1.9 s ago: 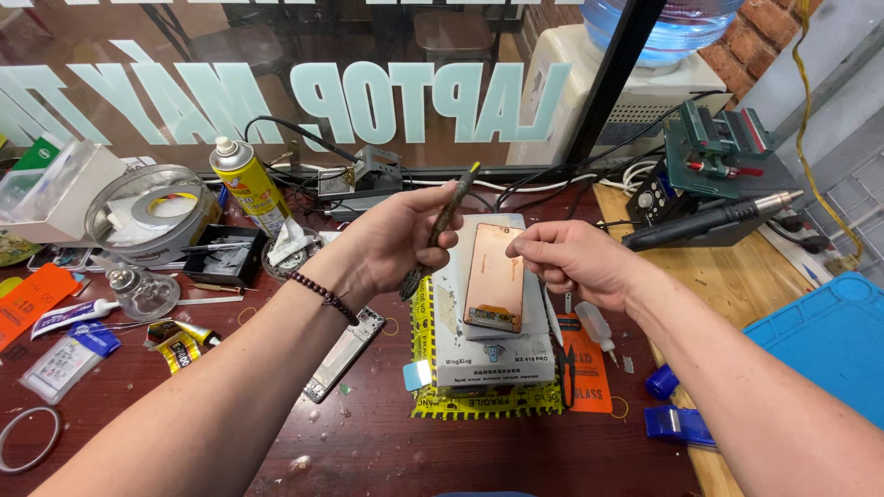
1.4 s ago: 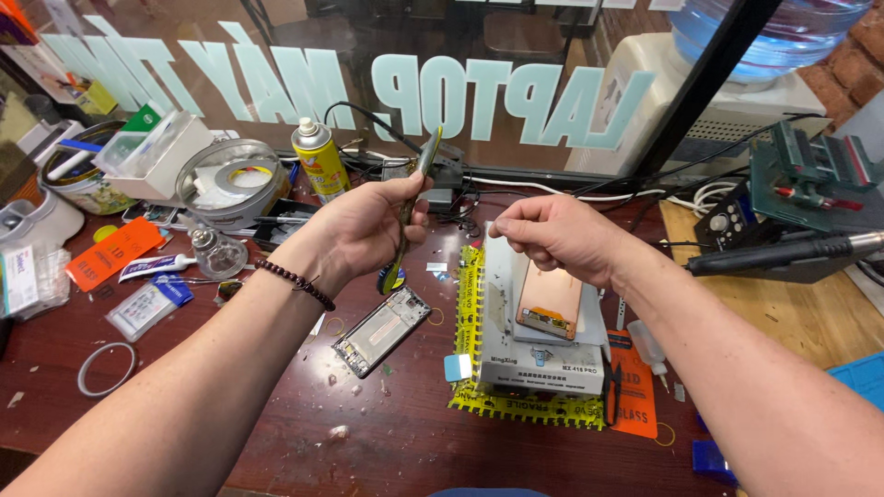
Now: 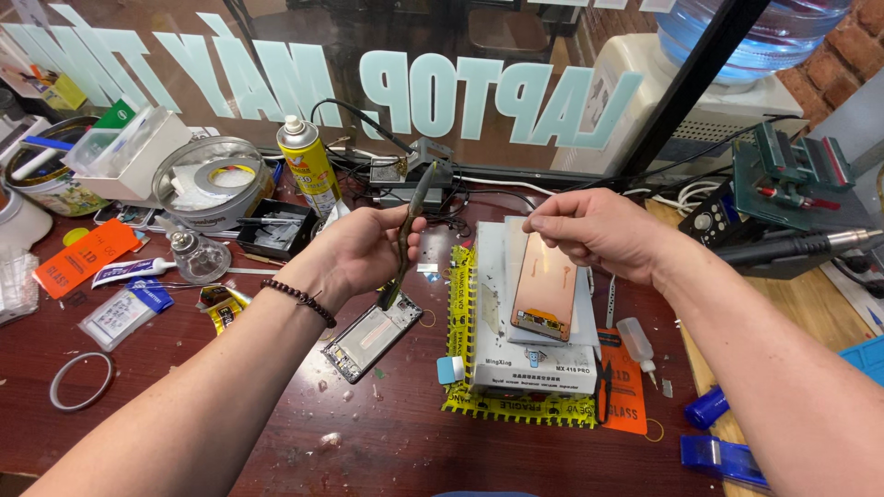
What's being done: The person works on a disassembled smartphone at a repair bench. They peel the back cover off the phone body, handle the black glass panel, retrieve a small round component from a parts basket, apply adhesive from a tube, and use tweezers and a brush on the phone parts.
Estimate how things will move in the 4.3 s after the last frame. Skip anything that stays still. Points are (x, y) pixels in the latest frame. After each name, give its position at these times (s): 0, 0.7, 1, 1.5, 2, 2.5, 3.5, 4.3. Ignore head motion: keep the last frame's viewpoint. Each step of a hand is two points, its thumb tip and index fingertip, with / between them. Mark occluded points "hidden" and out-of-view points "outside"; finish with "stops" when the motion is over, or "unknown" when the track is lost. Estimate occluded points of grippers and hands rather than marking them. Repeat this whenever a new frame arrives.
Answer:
dark toothbrush with yellow accents: (407, 232) (349, 227) (326, 231) (248, 259) (224, 270) (183, 279) (129, 309) (111, 334)
left hand: (410, 205)/(423, 209) (344, 195)/(357, 202) (327, 188)/(339, 203) (249, 220)/(258, 228) (215, 244)/(232, 247) (169, 258)/(187, 259) (111, 286)/(128, 288) (103, 313)/(123, 316)
right hand: (536, 226)/(530, 233) (523, 207)/(515, 209) (540, 215)/(534, 216) (506, 220)/(504, 223) (521, 212)/(520, 216) (518, 199)/(520, 206) (499, 186)/(494, 198) (498, 155)/(503, 168)

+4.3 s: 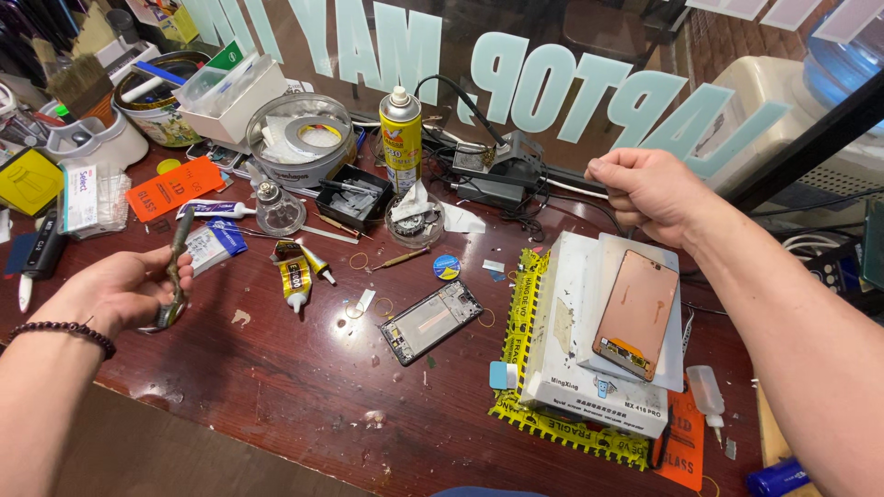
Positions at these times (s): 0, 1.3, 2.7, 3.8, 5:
dark toothbrush with yellow accents: (175, 265) (315, 230) (338, 167) (314, 204) (417, 227)
small round blue and yellow wire spool: (446, 266) (446, 266) (446, 266) (515, 206) (481, 175)
left hand: (172, 243)/(188, 250) (312, 224)/(321, 219) (328, 149)/(350, 161) (311, 183)/(317, 192) (434, 234)/(441, 220)
right hand: (592, 166)/(594, 180) (577, 119)/(573, 138) (488, 227)/(477, 207) (514, 207)/(501, 196) (494, 163)/(480, 161)

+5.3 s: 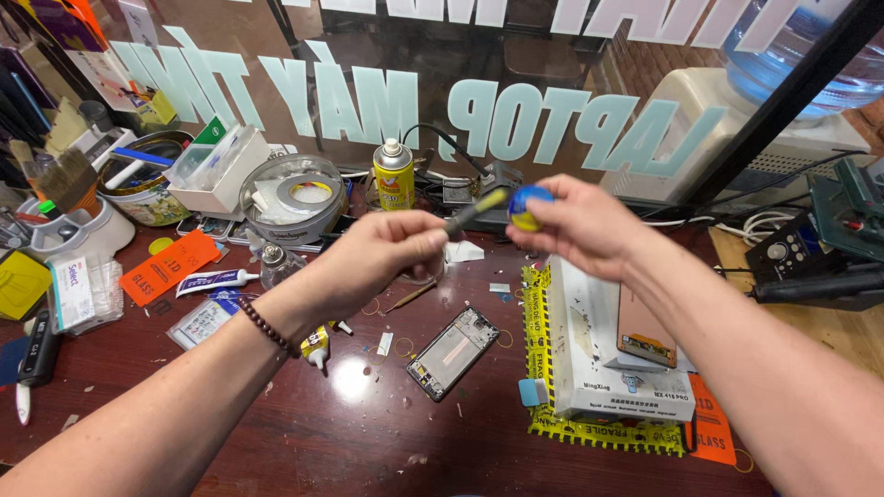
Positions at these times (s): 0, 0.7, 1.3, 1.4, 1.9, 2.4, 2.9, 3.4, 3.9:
dark toothbrush with yellow accents: (442, 232) (466, 293) (429, 287) (448, 297) (406, 268) (403, 300) (394, 302) (400, 333) (403, 348)
small round blue and yellow wire spool: (530, 210) (558, 191) (487, 210) (521, 176) (523, 297) (523, 294) (523, 305) (520, 300) (509, 317)
left hand: (438, 239)/(454, 247) (474, 298)/(488, 292) (440, 286)/(441, 289) (464, 303)/(460, 296) (410, 241)/(425, 244) (425, 278)/(420, 279) (400, 283)/(409, 291) (415, 329)/(409, 332) (415, 345)/(393, 330)
right hand: (525, 199)/(521, 196) (555, 174)/(544, 184) (493, 211)/(486, 205) (527, 167)/(516, 171) (528, 290)/(518, 292) (525, 292)/(525, 283) (527, 300)/(533, 290) (523, 299)/(531, 291) (511, 319)/(521, 313)

